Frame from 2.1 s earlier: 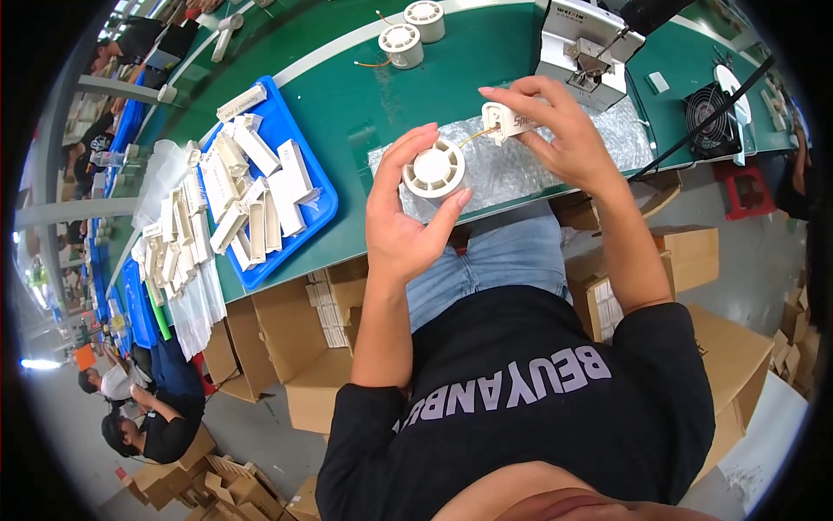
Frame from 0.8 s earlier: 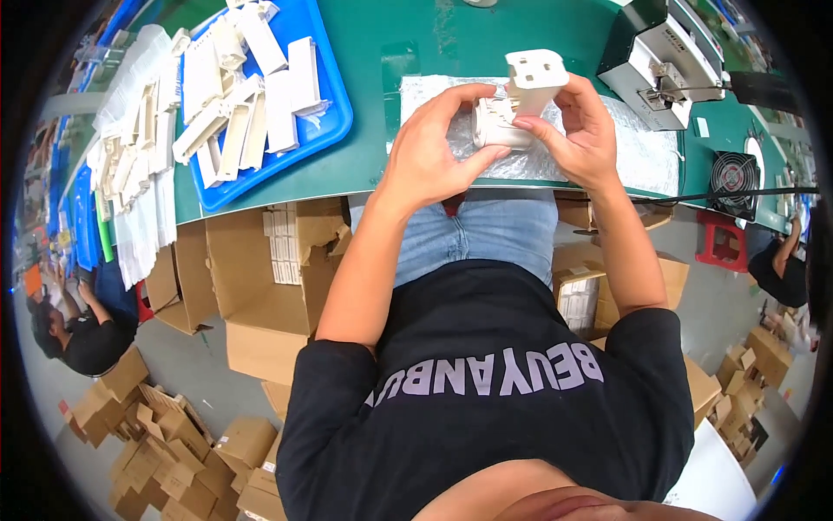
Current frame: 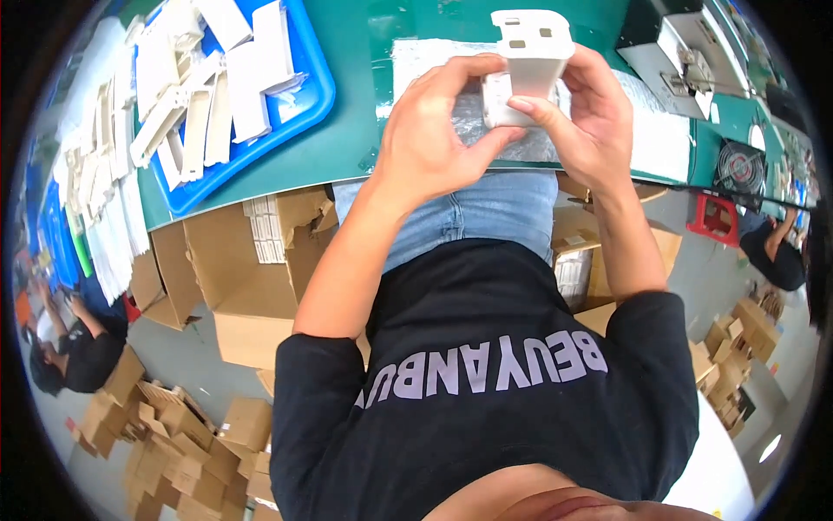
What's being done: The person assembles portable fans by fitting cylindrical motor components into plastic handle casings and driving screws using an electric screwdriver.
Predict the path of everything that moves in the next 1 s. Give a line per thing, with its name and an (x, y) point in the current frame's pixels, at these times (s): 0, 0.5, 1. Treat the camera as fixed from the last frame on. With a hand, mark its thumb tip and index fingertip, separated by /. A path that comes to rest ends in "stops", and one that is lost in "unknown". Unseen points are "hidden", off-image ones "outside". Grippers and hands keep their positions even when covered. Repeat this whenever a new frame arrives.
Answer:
white cylindrical fan motor: (508, 102) (498, 105) (547, 100)
white plastic handle casing: (534, 49) (537, 69) (593, 87)
left hand: (521, 138)/(503, 74) (510, 125)/(512, 91) (545, 85)/(543, 82)
right hand: (522, 100)/(542, 46) (521, 112)/(533, 73) unknown

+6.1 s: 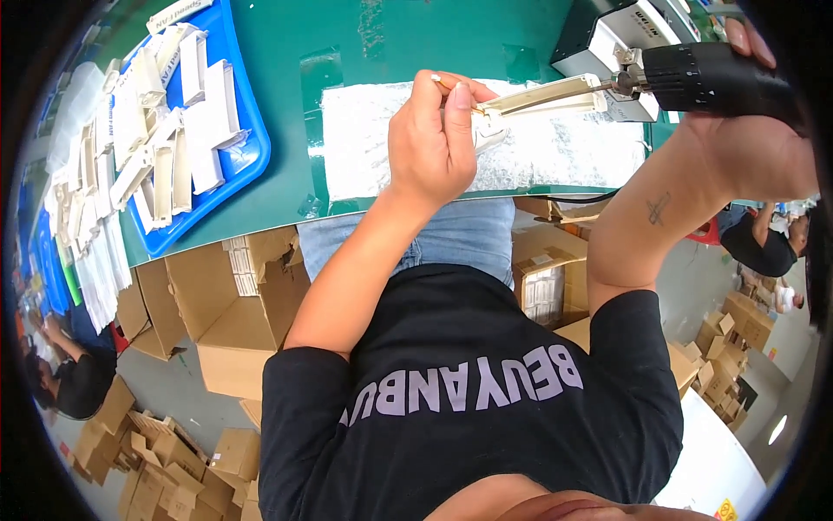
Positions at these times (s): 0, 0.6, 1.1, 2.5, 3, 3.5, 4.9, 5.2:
white cylindrical fan motor: (484, 130) (479, 127) (490, 126) outside stops
white plastic handle casing: (547, 98) (543, 109) (530, 99) outside stops
white cylindrical fan motor: hidden hidden outside (231, 235) (268, 204) (381, 228) (490, 127) (476, 135)
white plastic handle casing: (221, 102) (221, 102) (221, 102) (213, 110) (361, 67) (450, 150) (532, 102) (529, 95)
black electric screwdriver: (716, 78) (725, 120) (764, 120) hidden hidden hidden hidden hidden
left hand: (466, 86)/(467, 98) (464, 86)/(468, 98) (472, 88)/(476, 93) (240, 278)/(192, 225) (227, 239)/(226, 180) (401, 233)/(399, 201) (507, 166)/(509, 93) (508, 146)/(493, 100)

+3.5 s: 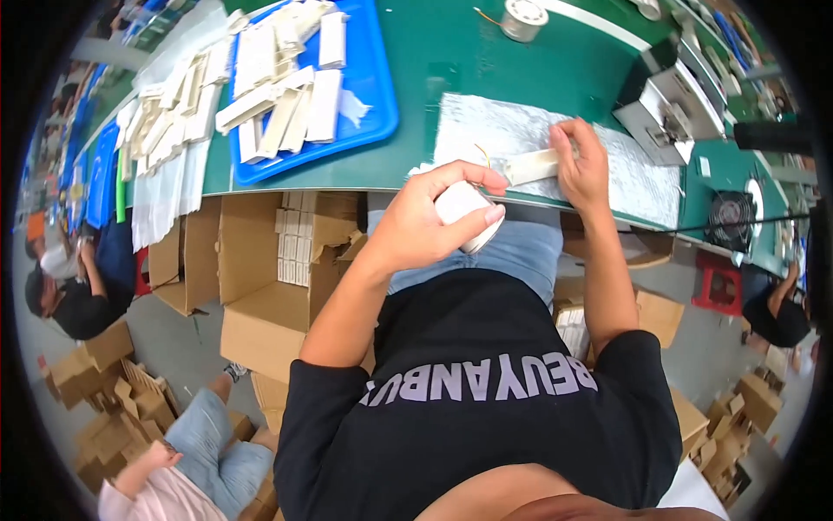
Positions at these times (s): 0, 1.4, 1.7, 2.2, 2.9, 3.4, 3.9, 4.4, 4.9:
white cylindrical fan motor: (469, 215) (562, 158) (551, 162) (530, 168) (544, 162) (537, 157) (529, 151) (534, 159) (539, 165)
white plastic handle casing: (534, 165) (601, 136) (596, 135) (581, 156) (589, 141) (589, 142) (584, 119) (594, 134) (595, 142)
black electric screwdriver: (774, 135) (774, 135) (774, 135) (774, 135) (774, 135) (774, 135) (774, 135) hidden (793, 146)
left hand: (497, 209)/(498, 186) (574, 188)/(584, 128) (577, 171)/(570, 133) (550, 187)/(543, 141) (556, 187)/(548, 140) (554, 177)/(559, 163) (535, 119)/(532, 116) (545, 127)/(543, 128) (544, 129)/(546, 131)
right hand: (553, 131)/(555, 136) (583, 141)/(623, 83) (590, 150)/(602, 117) (564, 177)/(574, 138) (583, 158)/(588, 130) (581, 156)/(587, 129) (703, 130)/(764, 164) unknown

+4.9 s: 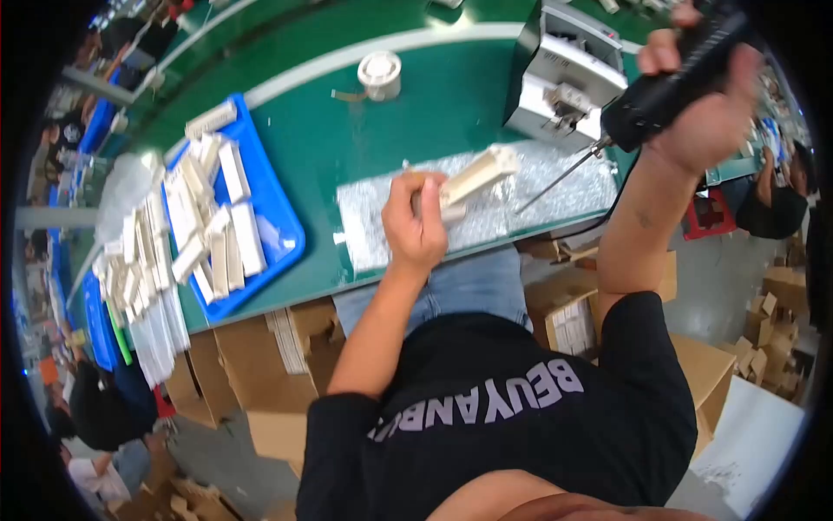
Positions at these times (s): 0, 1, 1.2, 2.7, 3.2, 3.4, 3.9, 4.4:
white cylindrical fan motor: (449, 211) (461, 214) (460, 209) (450, 209) (455, 208) (454, 209) (455, 205) (468, 211)
black electric screwdriver: (674, 78) (640, 94) (633, 72) hidden hidden hidden (631, 108) (642, 111)

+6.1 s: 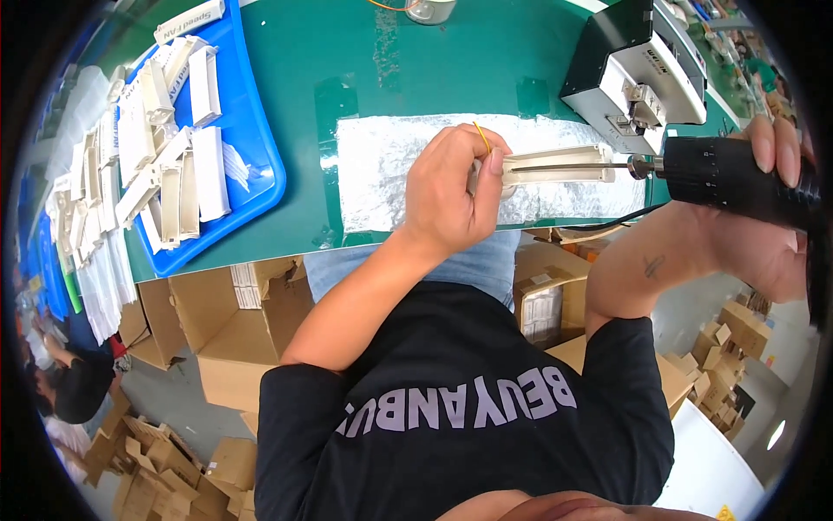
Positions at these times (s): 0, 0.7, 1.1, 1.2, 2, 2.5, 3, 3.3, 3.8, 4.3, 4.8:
white cylindrical fan motor: (502, 186) (505, 187) (500, 185) (496, 190) outside outside stops
white plastic handle casing: (558, 165) (560, 169) (550, 172) (542, 174) outside outside stops
white cylindrical fan motor: (431, 8) (431, 8) (431, 8) (431, 8) (431, 8) (431, 8) (431, 8) (463, 15) (494, 23) outside outside
black electric screwdriver: (739, 178) (734, 178) (789, 203) hidden (791, 165) hidden hidden hidden hidden hidden (783, 146)
left hand: (495, 154)/(489, 161) (496, 151)/(495, 157) (493, 154)/(492, 158) (489, 157)/(489, 162) outside outside outside outside (507, 15)/outside outside outside

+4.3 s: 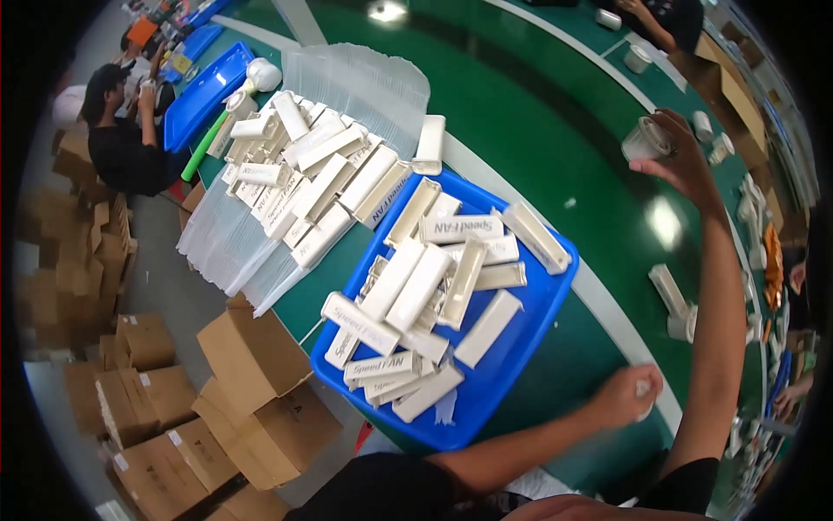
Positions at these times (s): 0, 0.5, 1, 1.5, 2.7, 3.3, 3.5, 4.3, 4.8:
white cylindrical fan motor: (643, 395) (621, 392) (561, 439) hidden (512, 499) (522, 493) stops
white plastic handle casing: (536, 237) (536, 237) (536, 237) (526, 202) outside outside outside (537, 520) (538, 516)
white cylindrical fan motor: (644, 142) (649, 453) (576, 466) stops
white cylindrical fan motor: (641, 193) (644, 334) (609, 465) stops
left hand: (656, 395)/(655, 392) (640, 372)/(637, 367) (560, 442)/(582, 413) (538, 472)/(562, 440) (529, 501)/(534, 498) (534, 501)/(541, 496) (539, 501)/(544, 495) (520, 501)/(543, 487) (524, 507)/(542, 492)
right hand: (641, 164)/(653, 116) (630, 443)/(673, 432) (585, 452)/(623, 430) (532, 228)/(533, 194) outside outside outside (524, 510)/(551, 507) (523, 511)/(547, 505)

